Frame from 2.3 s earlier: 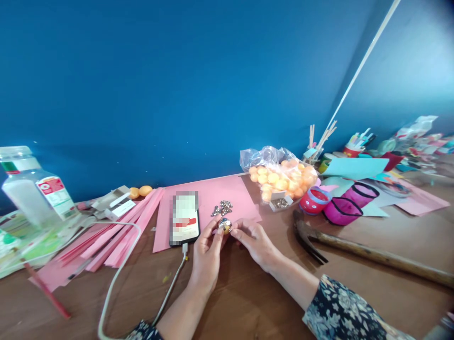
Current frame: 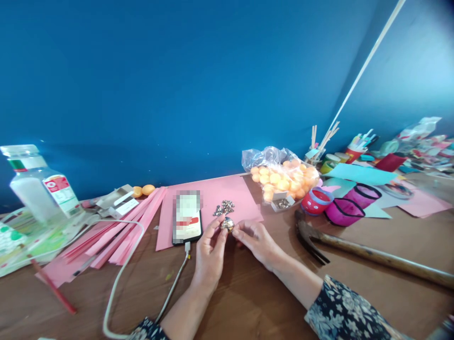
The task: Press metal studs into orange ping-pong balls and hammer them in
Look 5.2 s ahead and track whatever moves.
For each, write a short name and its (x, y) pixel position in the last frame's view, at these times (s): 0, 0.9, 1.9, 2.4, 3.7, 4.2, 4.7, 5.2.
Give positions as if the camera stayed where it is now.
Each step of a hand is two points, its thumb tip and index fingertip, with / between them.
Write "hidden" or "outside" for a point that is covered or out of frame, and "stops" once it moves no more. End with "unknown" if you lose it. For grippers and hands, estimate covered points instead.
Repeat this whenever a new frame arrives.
orange ping-pong ball with metal studs: (227, 225) (228, 226) (227, 225) (228, 228) (234, 224) (231, 230) (233, 226) (242, 239)
left hand: (227, 230)/(223, 216) (228, 231)/(224, 217) (225, 229)/(222, 216) (229, 229)/(225, 218) (226, 227)/(227, 223) (225, 227)/(227, 224) (223, 226)/(227, 219) (235, 236)/(238, 225)
right hand: (234, 231)/(235, 236) (234, 230)/(233, 234) (233, 230)/(235, 234) (229, 239)/(235, 226) (236, 231)/(230, 217) (232, 240)/(229, 220) (233, 235)/(230, 217) (244, 208)/(242, 206)

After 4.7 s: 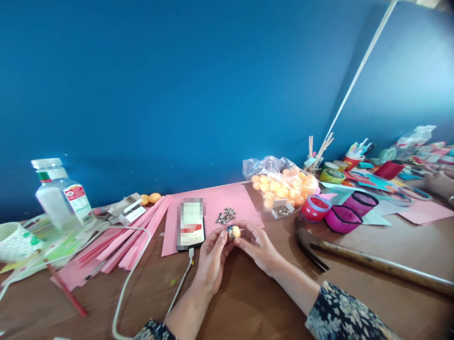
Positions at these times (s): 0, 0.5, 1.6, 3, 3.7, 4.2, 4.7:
orange ping-pong ball with metal studs: (234, 232) (243, 245) (236, 239) (232, 232) stops
left hand: (225, 232)/(229, 226) (236, 241)/(239, 231) (230, 236)/(230, 224) (233, 236)/(229, 224) stops
right hand: (234, 240)/(232, 224) (245, 215)/(243, 213) (235, 217)/(234, 217) (239, 236)/(239, 240) stops

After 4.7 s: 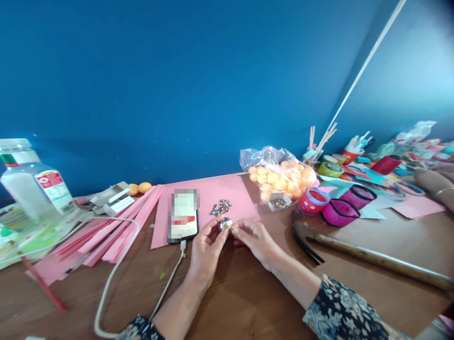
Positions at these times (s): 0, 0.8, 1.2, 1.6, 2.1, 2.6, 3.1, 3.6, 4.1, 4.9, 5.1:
right hand: (233, 229)/(232, 234) (234, 230)/(235, 234) (235, 229)/(236, 233) (235, 229)/(236, 232) (234, 228)/(236, 230) (234, 227)/(236, 226) (229, 239)/(232, 224) (230, 238)/(232, 221) (238, 226)/(235, 216) (231, 205)/(230, 204) (232, 203)/(230, 204)

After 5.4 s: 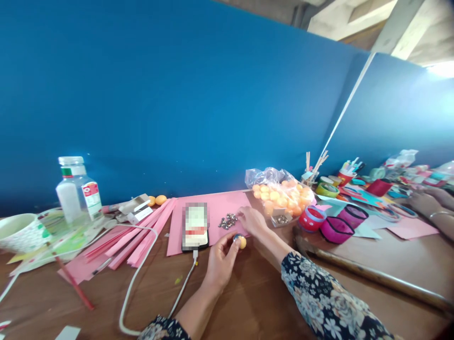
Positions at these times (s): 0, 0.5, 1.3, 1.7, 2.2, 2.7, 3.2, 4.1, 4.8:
right hand: (241, 216)/(237, 216) (241, 216)/(237, 216) (246, 238)/(245, 240) (246, 239)/(245, 242) (244, 239)/(244, 243) (244, 239)/(244, 245) (244, 240)/(244, 246) (244, 240)/(244, 245) (242, 240)/(245, 241)

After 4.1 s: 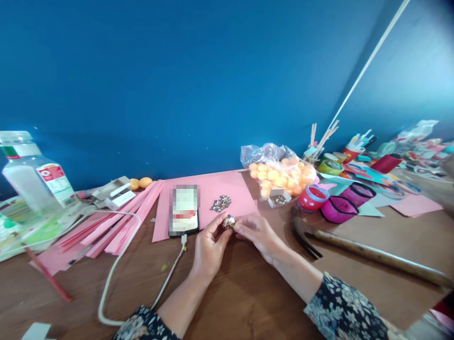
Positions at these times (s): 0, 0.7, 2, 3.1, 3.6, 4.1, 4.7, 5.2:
left hand: (231, 228)/(227, 213) (232, 229)/(228, 214) (227, 222)/(229, 216) (224, 222)/(231, 216) (219, 220)/(223, 212) (219, 219)/(221, 210) (225, 222)/(226, 212) (227, 223)/(225, 210)
right hand: (235, 226)/(236, 230) (233, 225)/(237, 225) (232, 230)/(232, 218) (235, 200)/(234, 201) (238, 218)/(239, 219) (238, 220)/(237, 221) (236, 222)/(237, 224) (236, 223)/(234, 228)

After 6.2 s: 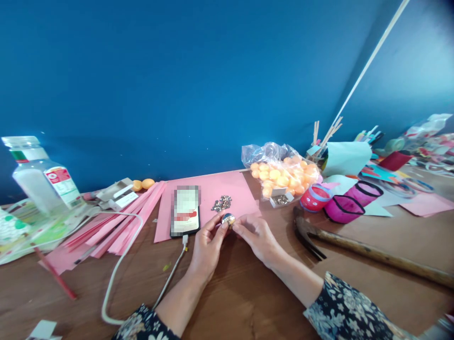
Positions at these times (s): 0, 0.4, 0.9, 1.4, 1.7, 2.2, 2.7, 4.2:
right hand: (235, 224)/(235, 230) (236, 225)/(235, 230) (235, 224)/(235, 229) (235, 226)/(235, 230) (234, 226)/(235, 231) (235, 226)/(236, 232) (235, 227)/(237, 232) (231, 231)/(233, 219)

